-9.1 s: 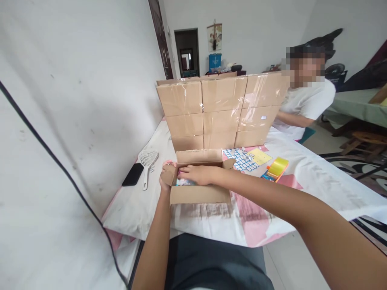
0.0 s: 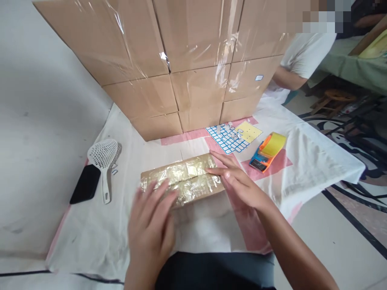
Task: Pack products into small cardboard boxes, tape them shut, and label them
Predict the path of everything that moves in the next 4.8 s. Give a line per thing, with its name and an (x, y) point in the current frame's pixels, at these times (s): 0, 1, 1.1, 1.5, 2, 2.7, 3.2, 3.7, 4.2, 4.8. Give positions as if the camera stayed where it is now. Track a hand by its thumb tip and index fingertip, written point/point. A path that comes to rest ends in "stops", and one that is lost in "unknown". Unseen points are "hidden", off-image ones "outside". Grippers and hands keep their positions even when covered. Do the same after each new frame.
small cardboard box: (181, 182) (177, 178) (178, 177) (173, 180) stops
orange and blue tape dispenser with yellow roll: (268, 152) (261, 152) (259, 152) (237, 162) stops
left hand: (171, 206)/(178, 187) (192, 184)/(189, 167) (190, 183)/(188, 166) (216, 198)/(219, 195) (237, 189)/(240, 178) (238, 190)/(241, 178) (241, 184)/(241, 180) (244, 189)/(243, 192) (239, 195)/(235, 185) (237, 177)/(231, 169)
right hand: (219, 175)/(204, 170) (261, 152)/(262, 152) (260, 153)/(259, 152) (240, 165)/(237, 160) (243, 162)/(237, 157) (244, 163)/(238, 156) (244, 162)/(237, 154) (242, 164)/(237, 159) (243, 161)/(237, 154) (243, 160)/(235, 154)

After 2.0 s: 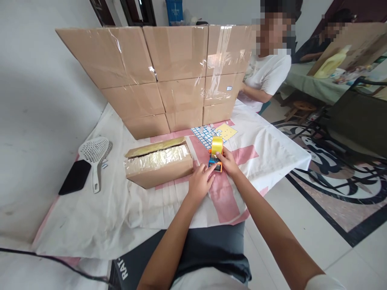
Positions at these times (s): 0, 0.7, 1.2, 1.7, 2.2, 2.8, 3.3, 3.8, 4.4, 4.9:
left hand: (213, 175)/(215, 165) (213, 175)/(216, 166) (215, 169)/(216, 168) (216, 172)/(217, 176) (213, 178)/(211, 171) (213, 165)/(208, 159) (214, 172)/(217, 166) (214, 168)/(217, 169) (217, 171)/(220, 168) (210, 163)/(207, 166)

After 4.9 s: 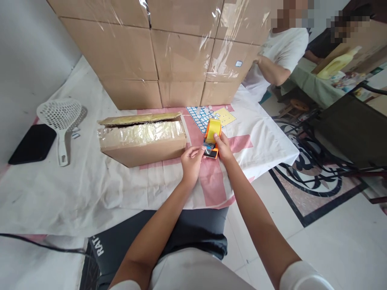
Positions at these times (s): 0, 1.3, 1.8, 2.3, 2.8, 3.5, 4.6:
orange and blue tape dispenser with yellow roll: (212, 138) (213, 137) (212, 138) (214, 139) (222, 141) (221, 140) (209, 147)
left hand: (206, 146)/(202, 149) (218, 152)/(212, 151) (211, 153)/(210, 155) (216, 156)/(209, 155) (221, 168)/(214, 166) (214, 176)/(206, 175) (175, 180)/(170, 190)
right hand: (215, 133)/(210, 132) (215, 132)/(211, 133) (215, 133)/(211, 133) (223, 131)/(212, 135) (239, 129)/(224, 131) (230, 124)/(222, 126) (231, 136)/(215, 135)

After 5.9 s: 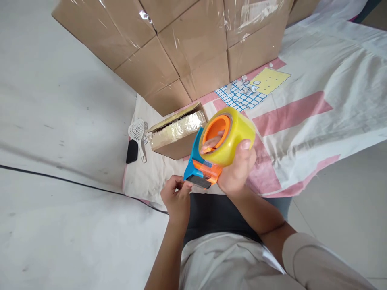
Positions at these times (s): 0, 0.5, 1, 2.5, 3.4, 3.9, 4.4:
orange and blue tape dispenser with yellow roll: (219, 148) (214, 148) (229, 196) (235, 112) stops
strip of clear tape: hidden hidden hidden (154, 167) (185, 158) (150, 141) (154, 136)
left hand: (187, 180)/(186, 188) (187, 178)/(183, 189) (134, 184)/(138, 200) (149, 165)/(153, 159) (150, 156)/(153, 154) (154, 135)/(158, 130) (152, 138)/(155, 129)
right hand: (250, 138)/(219, 140) (257, 131)/(221, 138) (229, 186)/(192, 166) (152, 166)/(157, 155) (229, 152)/(229, 151) (135, 141)/(144, 145) (154, 132)/(157, 135)

